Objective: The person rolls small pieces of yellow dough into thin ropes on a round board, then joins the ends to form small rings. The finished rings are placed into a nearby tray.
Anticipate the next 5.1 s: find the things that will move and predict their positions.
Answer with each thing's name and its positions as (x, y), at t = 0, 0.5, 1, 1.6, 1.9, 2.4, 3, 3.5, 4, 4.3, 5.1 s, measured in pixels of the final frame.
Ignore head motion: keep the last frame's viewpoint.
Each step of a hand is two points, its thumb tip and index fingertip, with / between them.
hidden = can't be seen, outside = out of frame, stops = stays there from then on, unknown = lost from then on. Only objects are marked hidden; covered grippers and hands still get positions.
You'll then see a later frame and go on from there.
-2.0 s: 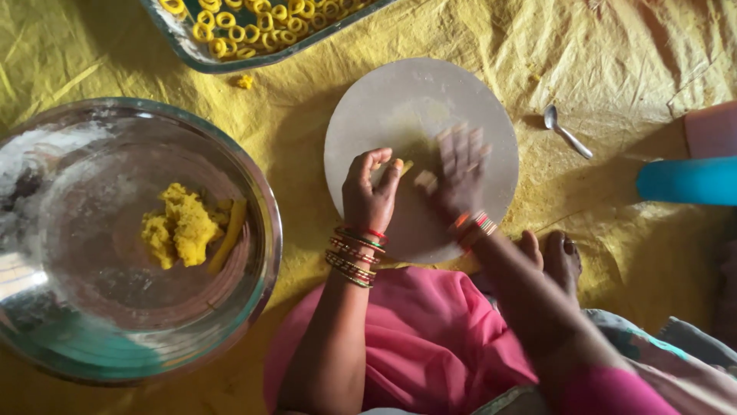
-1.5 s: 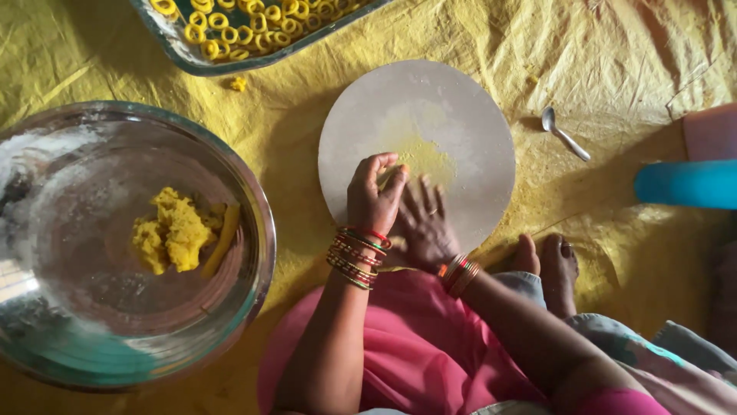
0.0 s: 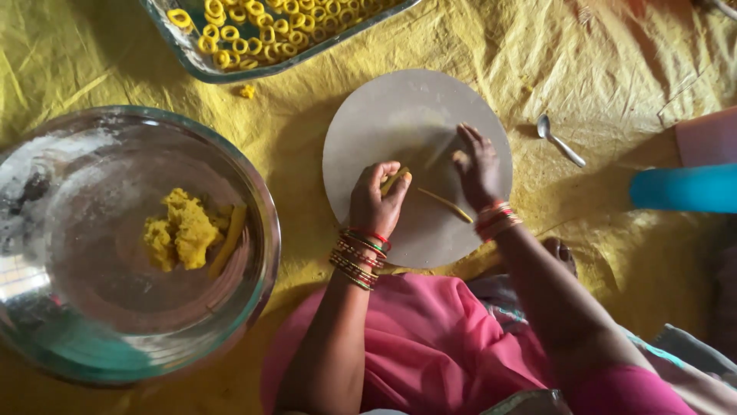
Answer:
thick yellow dough log: (393, 180) (384, 212) stops
thin yellow dough rope / ring: (446, 204) (440, 195) (450, 186) (444, 184) (443, 191) (461, 180) (458, 179) (453, 182) (450, 184) (462, 168) hidden
left hand: (407, 173)/(395, 165) (435, 202)/(432, 173) (437, 187)/(432, 176) (441, 191)/(431, 187) (438, 186)/(431, 183) (413, 163)/(411, 164) (422, 176)/(431, 165) (444, 182)/(443, 178) (439, 182)/(437, 179) (432, 180)/(423, 166) (404, 166)/(406, 148)
right hand: (450, 156)/(461, 127) (458, 203)/(456, 198) (467, 199)/(455, 200) (450, 193)/(449, 181) (441, 196)/(446, 188) (473, 179)/(461, 181) (466, 181)/(458, 186) (466, 176)/(458, 187) (463, 182)/(454, 180) (474, 164)/(468, 153) (427, 185)/(420, 163)

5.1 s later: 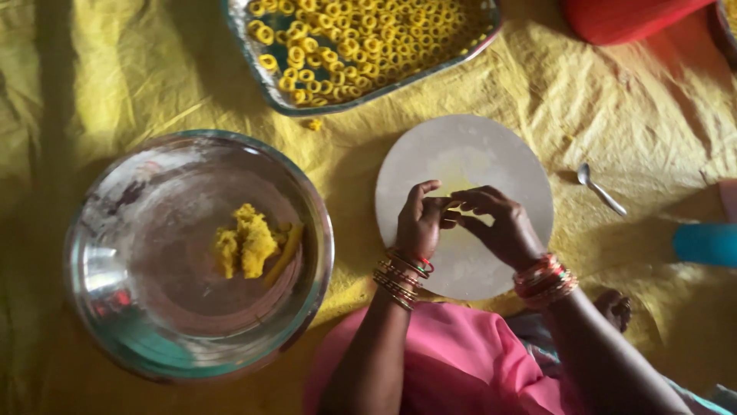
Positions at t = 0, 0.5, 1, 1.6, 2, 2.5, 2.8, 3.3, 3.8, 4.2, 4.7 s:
short yellow dough rope / ring: (451, 206) (464, 217) (465, 212) (472, 214) (472, 211) (474, 216) (471, 219) (477, 221) (470, 221) (473, 218) (472, 215)
left hand: (438, 200)/(440, 184) (459, 213)/(457, 197) (462, 218)/(463, 206) (462, 210)/(464, 206) (469, 213)/(467, 201) (468, 212)/(470, 212) (474, 216)/(470, 223) (472, 221)/(469, 220) (467, 216)/(465, 220) (469, 217)/(467, 221) (465, 213)/(462, 213)
right hand: (459, 218)/(454, 198) (471, 218)/(472, 210) (480, 214)/(476, 210) (490, 219)/(478, 213) (482, 217)/(478, 206) (481, 220)/(482, 206) (478, 222)/(477, 211) (482, 224)/(484, 216) (473, 225)/(478, 221) (477, 221)/(478, 214) (488, 214)/(475, 212)

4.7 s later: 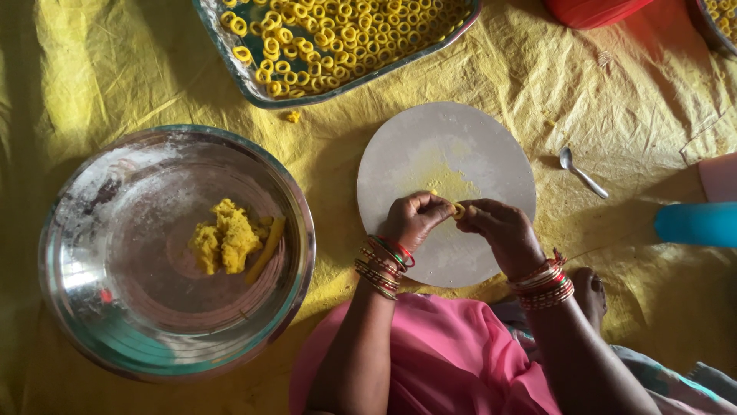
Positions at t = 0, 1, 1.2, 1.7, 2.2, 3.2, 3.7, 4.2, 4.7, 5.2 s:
thick yellow dough log: (431, 193) hidden hidden (425, 205) (436, 216) (453, 225) (444, 235) (416, 192) stops
left hand: (450, 209)/(448, 209) (452, 211)/(450, 211) (447, 205)/(439, 208) (434, 210)/(422, 208) (433, 225)/(421, 211) (435, 233)/(434, 224) (436, 230)/(434, 225) (421, 204)/(409, 183) stops
right hand: (473, 210)/(461, 208) (472, 214)/(462, 203) (464, 213)/(463, 207) (428, 121)/(418, 103) (455, 214)/(454, 207) (473, 188)/(490, 157) (456, 224)/(475, 190) (457, 237)/(476, 200) (437, 183)/(459, 145) (438, 160)/(464, 125)

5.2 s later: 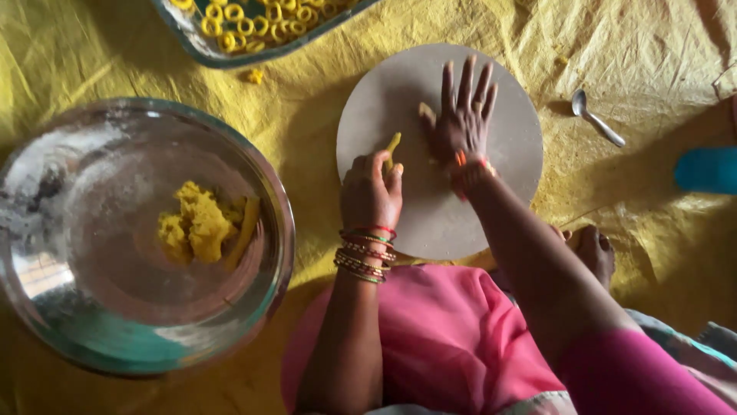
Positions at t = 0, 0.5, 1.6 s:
left hand: (400, 167)/(385, 154) (403, 167)/(390, 156) (409, 178)/(394, 167)
right hand: (418, 116)/(448, 72) (408, 181)/(423, 135) (421, 204)/(445, 160)

